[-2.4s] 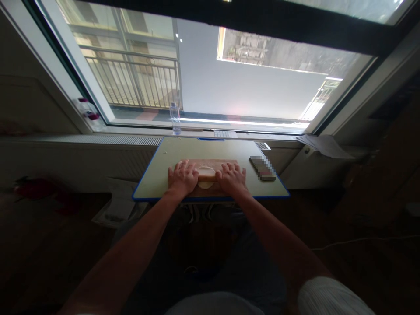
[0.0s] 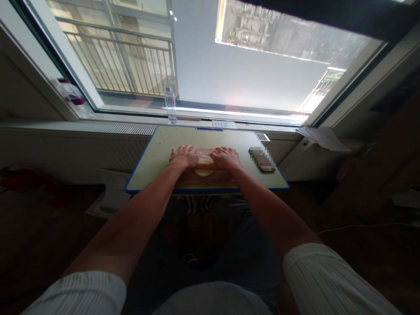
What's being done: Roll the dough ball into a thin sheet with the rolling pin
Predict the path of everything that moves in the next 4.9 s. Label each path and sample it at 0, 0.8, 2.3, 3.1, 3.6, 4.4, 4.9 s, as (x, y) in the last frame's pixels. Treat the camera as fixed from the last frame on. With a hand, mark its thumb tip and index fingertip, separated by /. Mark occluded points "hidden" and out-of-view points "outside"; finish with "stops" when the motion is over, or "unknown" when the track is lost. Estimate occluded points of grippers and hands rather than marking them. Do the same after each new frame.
left hand: (201, 152)/(197, 148) (200, 150)/(197, 149) (195, 142)/(193, 144) (196, 139)/(192, 138) (195, 137)/(192, 137) (194, 136)/(192, 136) (194, 137)/(193, 140)
right hand: (211, 153)/(214, 153) (211, 151)/(217, 151) (212, 144)/(217, 147) (213, 139)/(217, 142) (214, 137)/(217, 140) (214, 136)/(217, 141) (214, 139)/(217, 144)

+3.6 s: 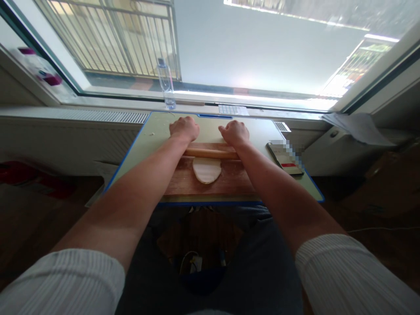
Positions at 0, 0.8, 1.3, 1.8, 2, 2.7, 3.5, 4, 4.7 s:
wooden rolling pin: (209, 154) (210, 154) (209, 156) (209, 158) (209, 159) (209, 162) (209, 164) (209, 167) (209, 174)
left hand: (197, 126)/(193, 126) (196, 125)/(193, 125) (195, 128)/(194, 130) (196, 132)/(195, 133) (195, 133)/(195, 135) (193, 135)/(193, 139) (195, 143)/(194, 143) (195, 148)/(194, 142) (192, 158)/(193, 151)
right hand: (221, 127)/(225, 131) (222, 125)/(225, 131) (221, 130)/(225, 136) (219, 134)/(225, 136) (220, 135)/(225, 137) (223, 138)/(226, 139) (223, 145)/(222, 146) (223, 150)/(227, 146) (223, 163)/(228, 148)

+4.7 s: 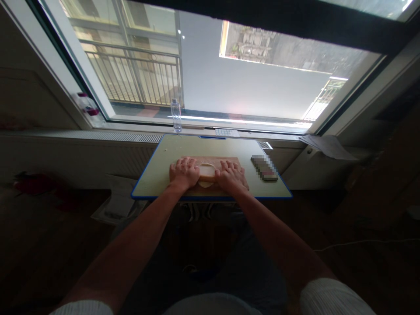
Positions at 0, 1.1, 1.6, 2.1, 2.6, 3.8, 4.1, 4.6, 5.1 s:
wooden rolling pin: (207, 179) (205, 184) (207, 178) (207, 175) (208, 172) (207, 170) (208, 168) (208, 167) (210, 165)
left hand: (196, 166)/(196, 162) (194, 174)/(194, 168) (196, 167)/(195, 162) (200, 161)/(197, 157) (202, 159)/(199, 156) (199, 154)/(197, 156) (198, 153)/(195, 156) (197, 148)/(193, 150) (199, 144)/(195, 145)
right hand: (218, 170)/(222, 160) (216, 176)/(219, 169) (216, 171)/(219, 162) (215, 166)/(217, 160) (214, 161)/(219, 157) (215, 157)/(220, 156) (214, 155)/(221, 158) (214, 152)/(221, 155) (217, 148)/(221, 152)

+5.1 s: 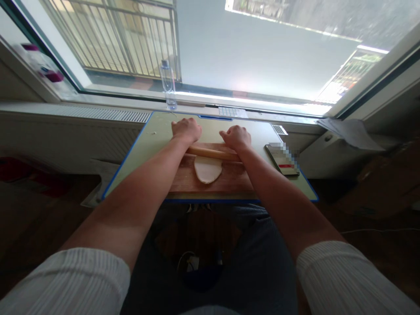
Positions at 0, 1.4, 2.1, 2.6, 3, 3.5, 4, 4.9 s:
wooden rolling pin: (211, 154) (210, 160) (209, 165) (207, 169) (206, 174) (206, 174) (206, 169) (206, 159)
left hand: (198, 126)/(193, 127) (198, 137)/(195, 138) (195, 145)/(195, 142) (193, 153)/(194, 149) (192, 161)/(193, 154) (192, 161)/(192, 155) (191, 154)/(191, 150) (194, 140)/(192, 138)
right hand: (221, 132)/(226, 137) (222, 142)/(226, 141) (224, 148)/(228, 143) (222, 159)/(225, 148) (221, 165)/(227, 155) (221, 164)/(223, 158) (219, 163)/(227, 157) (218, 147)/(222, 145)

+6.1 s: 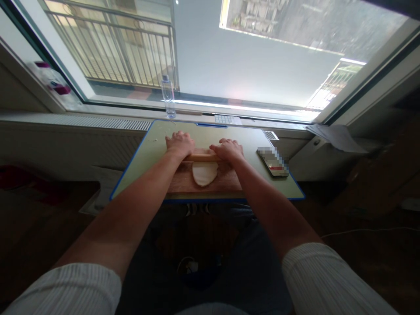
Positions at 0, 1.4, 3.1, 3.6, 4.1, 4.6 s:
wooden rolling pin: (203, 157) (207, 173) (206, 165) (205, 163) (204, 160) (203, 158)
left hand: (191, 139)/(188, 139) (196, 164)/(192, 157) (196, 153)/(193, 150) (196, 150)/(194, 147) (194, 145)/(191, 143) (191, 140)/(188, 142)
right hand: (212, 146)/(219, 144) (219, 166)/(228, 158) (218, 159)/(218, 158) (216, 152)/(216, 151) (212, 148)/(219, 146) (211, 144)/(219, 145)

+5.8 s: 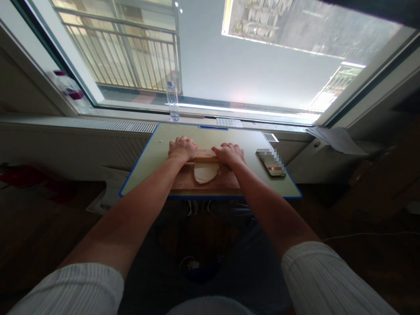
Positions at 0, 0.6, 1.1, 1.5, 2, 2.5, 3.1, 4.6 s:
wooden rolling pin: (206, 160) (206, 162) (207, 165) (208, 167) (209, 173) (211, 180) (210, 178) (206, 174)
left hand: (195, 144)/(192, 146) (196, 148)/(194, 149) (196, 153)/(194, 151) (197, 158)/(196, 155) (197, 169)/(195, 159) (198, 182)/(197, 169) (197, 168)/(196, 153) (197, 161)/(195, 155)
right hand: (214, 147)/(221, 149) (217, 150)/(220, 152) (218, 155)/(222, 157) (218, 159)/(224, 156) (221, 170)/(230, 160) (221, 186)/(233, 171) (221, 167)/(224, 157) (219, 164)/(222, 156)

